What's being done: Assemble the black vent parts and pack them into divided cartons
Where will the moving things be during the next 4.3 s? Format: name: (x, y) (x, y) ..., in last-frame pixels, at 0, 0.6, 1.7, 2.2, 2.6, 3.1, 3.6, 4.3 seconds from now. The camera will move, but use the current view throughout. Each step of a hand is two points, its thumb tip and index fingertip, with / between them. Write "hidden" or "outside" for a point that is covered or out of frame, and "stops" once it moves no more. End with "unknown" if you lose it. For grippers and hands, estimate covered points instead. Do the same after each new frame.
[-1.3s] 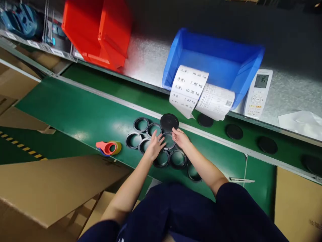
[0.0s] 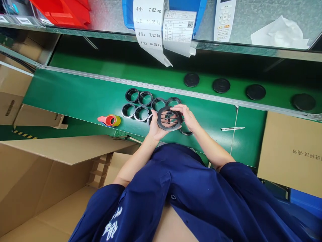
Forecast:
black round vent cover: (169, 119) (186, 125) (189, 125) stops
black round vent cover: (191, 79) (191, 79) (176, 80) (162, 116) (158, 125) (160, 123) (162, 121) (169, 106)
left hand: (152, 109)/(172, 110) (165, 118)/(171, 121) (155, 111)/(158, 111) (146, 107)/(161, 105) (139, 115)/(159, 110) (141, 113)/(162, 110) (143, 109)/(164, 107) (164, 115)/(169, 117)
right hand: (183, 107)/(170, 109) (181, 133)/(184, 117) (177, 84)/(182, 88) (164, 110)/(168, 97) (163, 117)/(158, 119) (174, 111)/(162, 114) (176, 106)/(163, 111) (164, 117)/(165, 99)

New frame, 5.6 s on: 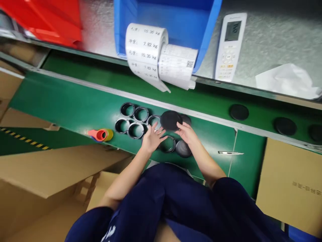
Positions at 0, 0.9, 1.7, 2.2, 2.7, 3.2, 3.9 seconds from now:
black round vent cover: (171, 120) (141, 173) (165, 145) (166, 143) (176, 152) stops
black round vent cover: (239, 112) (239, 112) (239, 112) (239, 112) (232, 109) (163, 136) (145, 168)
left hand: (153, 125)/(160, 124) (114, 162)/(139, 146) (143, 152)/(151, 150) (146, 153)/(151, 156) (172, 160)/(177, 151) (149, 131)/(159, 128) (127, 156)/(146, 147)
right hand: (176, 122)/(176, 124) (153, 165)/(141, 160) (162, 156)/(163, 137) (157, 149)/(159, 137) (239, 108)/(233, 111) (170, 139)/(173, 143) (149, 157)/(146, 154)

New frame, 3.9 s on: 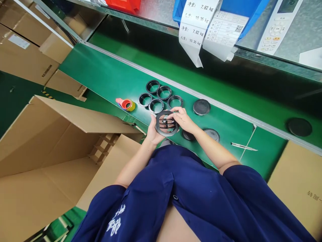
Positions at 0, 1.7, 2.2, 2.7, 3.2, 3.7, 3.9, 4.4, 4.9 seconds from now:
black round vent cover: (167, 123) (181, 103) (180, 106) stops
black round vent cover: (299, 126) (299, 126) (299, 126) (282, 112) (172, 108) (163, 122) (164, 123) (163, 125) (164, 132)
left hand: (152, 113)/(169, 111) (152, 122)/(160, 123) (162, 113)/(165, 114) (169, 117)/(172, 115) (166, 104)/(172, 102) (152, 114)/(166, 114) (150, 115)/(166, 115) (149, 117)/(165, 117) (156, 123)/(167, 125)
right hand: (173, 115)/(166, 118) (171, 103)/(177, 92) (268, 91)/(262, 93) (289, 99)/(281, 107) (174, 116)/(170, 126) (171, 115)/(164, 117) (173, 113)/(164, 115) (176, 116)/(164, 118) (162, 145)/(160, 126)

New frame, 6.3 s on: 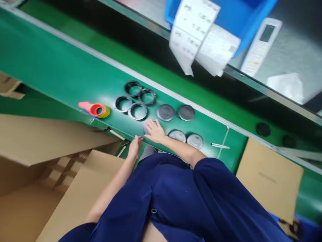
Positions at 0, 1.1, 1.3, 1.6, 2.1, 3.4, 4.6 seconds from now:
black round vent cover: (195, 141) (195, 141) (195, 141) (195, 141) (195, 141) (195, 141) (36, 174)
black round vent cover: (177, 137) (161, 137) (130, 163) (60, 181) (70, 159) hidden (31, 176)
black round vent cover: (166, 112) (166, 112) (166, 112) (166, 112) (166, 112) (166, 112) (49, 170)
black round vent cover: (150, 128) (71, 191) (46, 213) (32, 202) (55, 174) hidden (18, 192)
black vent ring housing: hidden (158, 142) (126, 172) hidden hidden hidden hidden
left hand: (140, 133)/(146, 135) (86, 189)/(47, 199) (58, 207)/(10, 230) (40, 199)/(5, 211) (64, 172)/(47, 172) (101, 157)/(103, 151) (56, 176)/(33, 170)
right hand: (147, 134)/(147, 122) (161, 146)/(158, 128) (133, 172)/(117, 156) (65, 191)/(36, 179) (72, 168)/(59, 158) (156, 133)/(161, 125) (52, 180)/(37, 160)

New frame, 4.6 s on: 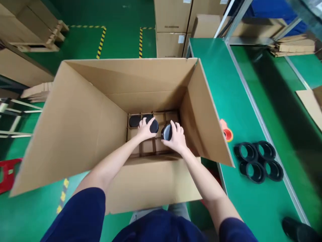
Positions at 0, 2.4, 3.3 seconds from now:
black round vent cover: (168, 132) hidden (172, 119)
black round vent cover: (304, 233) (299, 221) (136, 130)
black round vent cover: (152, 126) hidden (160, 119)
left hand: (155, 135)/(153, 119) (258, 224)/(255, 215) (142, 137)/(133, 124)
right hand: (163, 143)/(172, 123) (314, 232)/outside (176, 172)/(173, 162)

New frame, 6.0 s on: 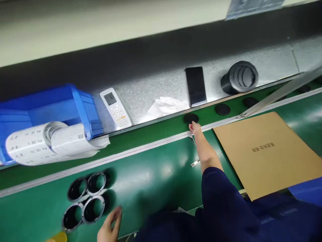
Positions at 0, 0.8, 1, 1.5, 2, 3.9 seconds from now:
black round vent cover: (191, 119) outside outside outside (134, 193) (146, 178)
left hand: (120, 215)/(121, 210) (86, 220)/(108, 203) (83, 229)/(104, 215) (92, 220)/(114, 206) unknown
right hand: (192, 121)/(191, 122) (104, 227)/(104, 217) (99, 230)/(106, 221) outside/(105, 223) (137, 209)/(136, 179) (201, 115)/(202, 115)

